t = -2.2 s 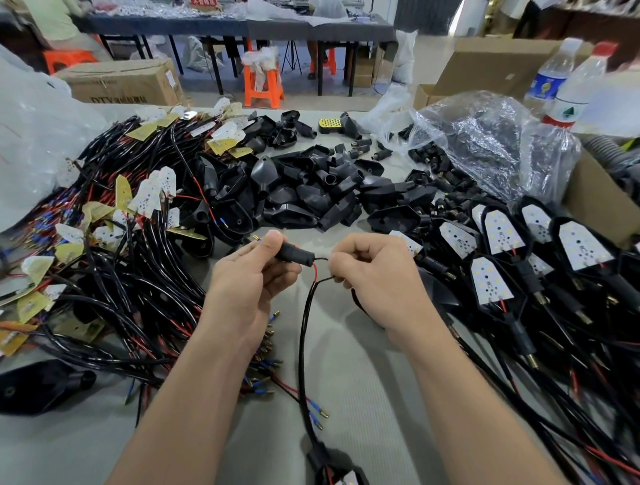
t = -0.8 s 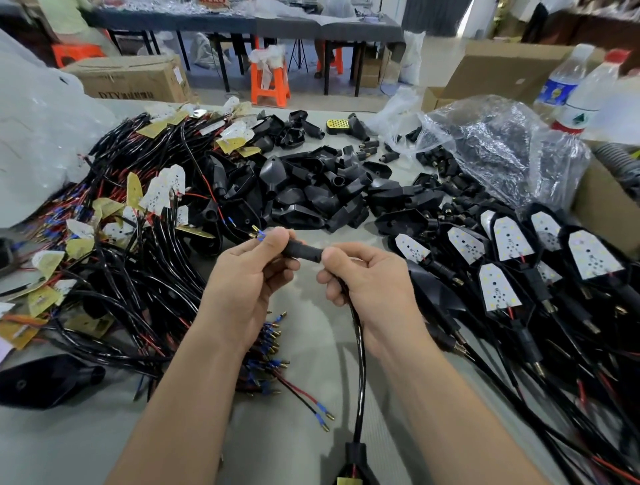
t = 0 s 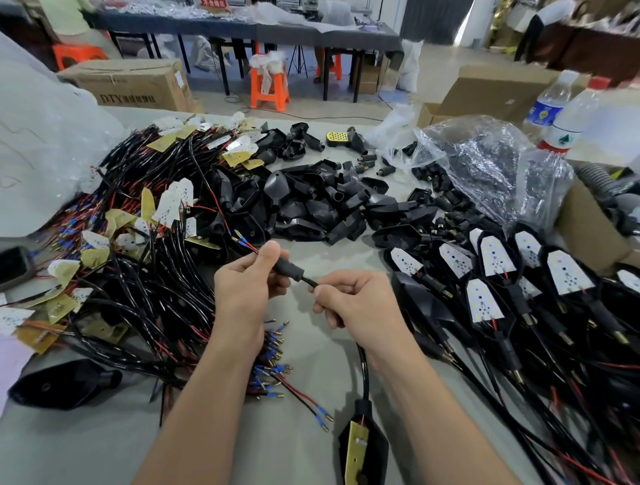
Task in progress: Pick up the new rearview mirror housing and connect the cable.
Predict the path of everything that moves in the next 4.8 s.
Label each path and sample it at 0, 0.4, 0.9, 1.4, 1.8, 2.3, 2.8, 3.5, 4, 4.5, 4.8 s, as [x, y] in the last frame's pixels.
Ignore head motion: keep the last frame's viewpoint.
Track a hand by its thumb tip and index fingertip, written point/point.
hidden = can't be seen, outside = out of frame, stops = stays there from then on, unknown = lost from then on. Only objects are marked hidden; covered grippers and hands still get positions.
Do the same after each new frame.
black mirror housing with LED board and cable: [362, 448] [356, 483] [322, 475] [293, 407] [286, 353] [289, 311] [288, 302] [285, 308] [289, 307] [300, 300] [315, 295]
black connector stem with brass thread: [287, 268] [309, 282] [290, 278] [276, 302] [324, 289] [347, 283] [361, 286] [362, 295] [361, 290] [351, 287] [369, 286]
left hand: [274, 243]/[291, 256] [304, 257]/[319, 273] [261, 206]/[284, 222] [223, 170]/[249, 173] [277, 215]/[292, 212] [274, 299]/[285, 294] [269, 287]/[268, 263] [306, 325]/[299, 286] [316, 329]/[304, 303] [326, 320]/[312, 293] [309, 315]/[291, 283]
right hand: [316, 293]/[310, 294] [308, 302]/[307, 280] [292, 299]/[283, 315] [279, 328]/[292, 347] [311, 314]/[302, 318] [321, 295]/[314, 289] [330, 291]/[323, 286] [354, 294]/[352, 286] [353, 290]/[346, 287] [343, 289]/[334, 286] [361, 286]/[354, 279]

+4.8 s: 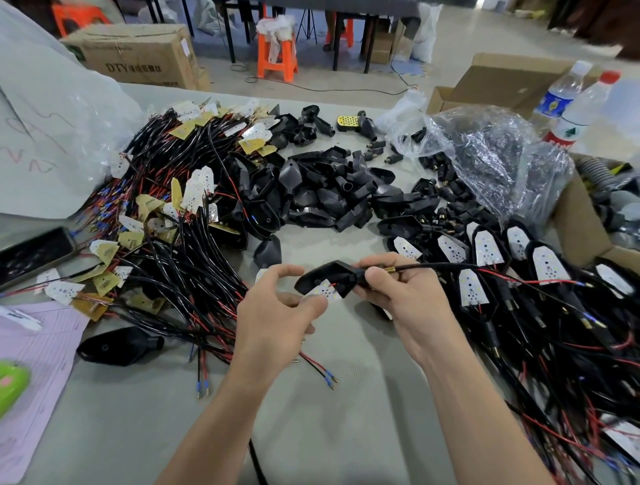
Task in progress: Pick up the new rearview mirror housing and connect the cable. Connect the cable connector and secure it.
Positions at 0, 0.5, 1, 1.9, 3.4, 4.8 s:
black mirror housing with LED board and cable: [326, 280] [331, 281] [322, 302] [315, 280] [488, 249] [488, 249]
black connector stem with brass thread: [373, 274] [377, 274] [368, 287] [357, 266] [502, 282] [502, 282]
left hand: [321, 297]/[306, 269] [316, 290]/[317, 270] [323, 304]/[329, 320] [298, 278]/[312, 287] [296, 281]/[312, 273] [232, 268]/[210, 236]
right hand: [366, 273]/[360, 268] [370, 270]/[375, 267] [357, 285]/[361, 279] [408, 254]/[412, 279] [339, 298]/[326, 272] [295, 242]/[290, 247]

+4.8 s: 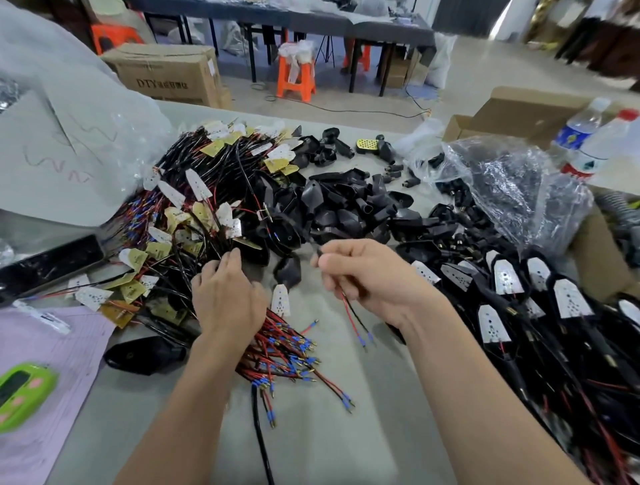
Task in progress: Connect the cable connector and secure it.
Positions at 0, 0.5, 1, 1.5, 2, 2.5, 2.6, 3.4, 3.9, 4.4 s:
black cable with LED board: [318, 252] [387, 251] [347, 275] [326, 290] [350, 266] [405, 265] [403, 263] [401, 240] [397, 245] [393, 258]
black mirror housing shell: [287, 270] [287, 270] [287, 270] [287, 270] [287, 270] [293, 264] [293, 266] [345, 276] [359, 267] [356, 270]
left hand: [253, 282]/[233, 251] [302, 271]/[286, 249] [333, 236]/[355, 237] [273, 196]/[283, 193] [309, 204]/[329, 221] [304, 274]/[281, 257] [302, 279]/[279, 261] [334, 281]/[355, 271] [343, 268]/[337, 300] [330, 275]/[334, 296]
right hand: [319, 262]/[315, 267] [366, 290]/[364, 284] [359, 335]/[352, 338] [383, 365]/[388, 372] [362, 337]/[360, 337] [375, 295]/[371, 291] [374, 293]/[369, 289] [371, 268]/[368, 264] [349, 283]/[362, 279] [370, 278]/[357, 257]

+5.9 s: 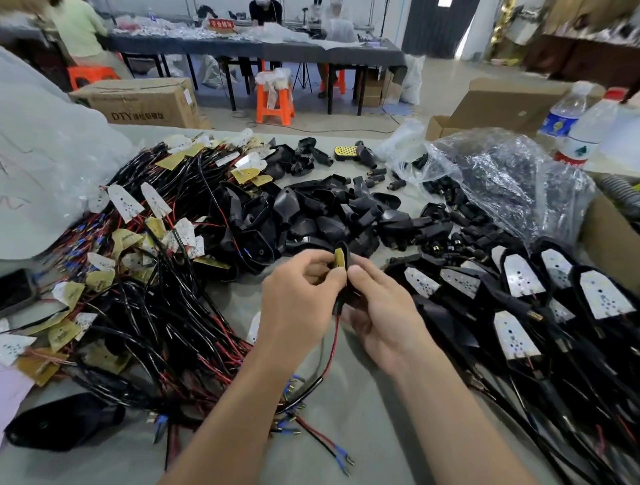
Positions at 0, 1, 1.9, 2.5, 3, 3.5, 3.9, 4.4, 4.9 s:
black cable with LED board: [327, 366] [315, 364] [318, 371] [329, 379] [346, 372] [366, 370] [367, 386] [382, 406] [365, 383]
black mirror housing shell: [342, 277] [347, 272] [335, 282] [338, 286] [328, 281] [369, 288] [345, 305] [364, 314] [383, 287]
left hand: [341, 269]/[343, 259] [310, 256]/[319, 250] [338, 284]/[313, 282] [333, 272]/[323, 243] [300, 262]/[324, 263] [344, 283]/[358, 259] [359, 298]/[354, 240] [341, 279]/[337, 281] [345, 290]/[349, 278]
right hand: [348, 272]/[336, 257] [359, 269]/[338, 259] [348, 277]/[328, 263] [345, 285]/[334, 263] [329, 291]/[328, 267] [362, 277]/[347, 265] [353, 298]/[327, 283] [357, 301]/[330, 277] [364, 283]/[367, 254]

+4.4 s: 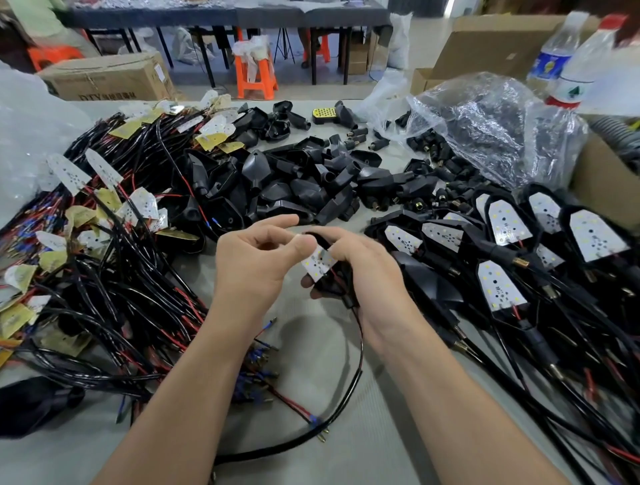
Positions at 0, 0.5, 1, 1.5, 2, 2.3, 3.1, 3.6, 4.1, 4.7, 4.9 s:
black cable with LED board: [360, 368] [344, 347] [299, 244] [327, 265] [316, 241] [318, 249] [300, 246] [315, 203] [293, 286] [318, 298] [341, 318]
black mirror housing shell: [333, 271] [356, 243] [391, 224] [399, 224] [395, 227] [388, 231] [365, 241] [402, 227] [350, 399] [409, 427] [415, 455]
left hand: [313, 240]/[308, 242] [318, 252]/[323, 239] [295, 257]/[303, 241] [326, 273]/[345, 236] [299, 251]/[308, 242] [315, 251]/[327, 239] [317, 244]/[320, 230] [266, 228]/[276, 223] [261, 237]/[245, 266] [274, 231]/[281, 220] [287, 235]/[298, 223]
right hand: [329, 261]/[299, 236] [339, 243]/[339, 210] [384, 225]/[394, 207] [393, 223]/[399, 217] [389, 229]/[397, 224] [380, 231]/[385, 224] [358, 247]/[363, 243] [395, 229]/[397, 217] [335, 332]/[323, 341] [331, 307]/[335, 316] [306, 303]/[305, 322]

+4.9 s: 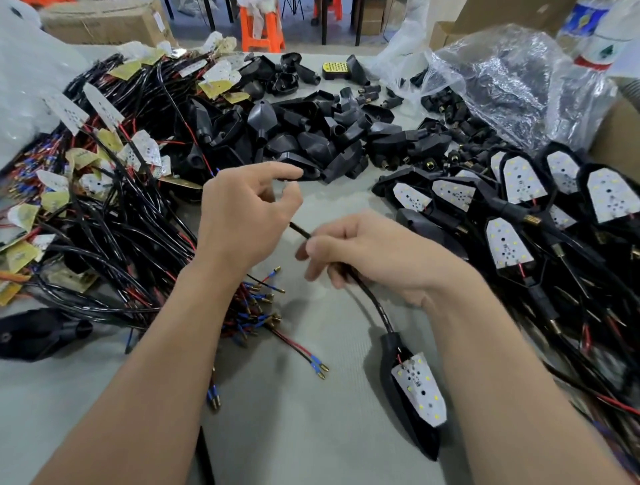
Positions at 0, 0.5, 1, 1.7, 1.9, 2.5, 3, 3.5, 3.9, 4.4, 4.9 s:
black cable with LED board: [345, 268] [352, 270] [329, 286] [337, 286] [339, 288] [327, 300] [316, 316] [319, 312] [325, 315] [345, 300] [342, 294]
black mirror housing shell: [410, 395] [402, 387] [408, 393] [410, 398] [411, 401] [409, 409] [411, 411] [411, 412] [412, 414] [411, 419] [407, 415]
black connector stem with brass thread: hidden hidden hidden hidden [329, 211] [354, 178] [355, 177] [356, 181] [345, 190] [356, 177] [336, 197]
left hand: [294, 182]/[305, 170] [288, 165]/[303, 185] [295, 202]/[298, 178] [297, 201]/[295, 199] [296, 198]/[300, 201] [311, 194]/[313, 217] [321, 219]/[323, 231] [323, 210]/[317, 228] [330, 209]/[327, 228] [325, 223]/[324, 224] [327, 214]/[327, 218]
right hand: [310, 251]/[308, 270] [312, 229]/[299, 238] [397, 155]/[380, 160] [391, 149]/[370, 153] [339, 188]/[325, 193] [357, 175]/[362, 166] [362, 178]/[351, 150] [361, 179]/[351, 152] [350, 187]/[336, 160] [360, 175]/[365, 159] [338, 192]/[332, 180]

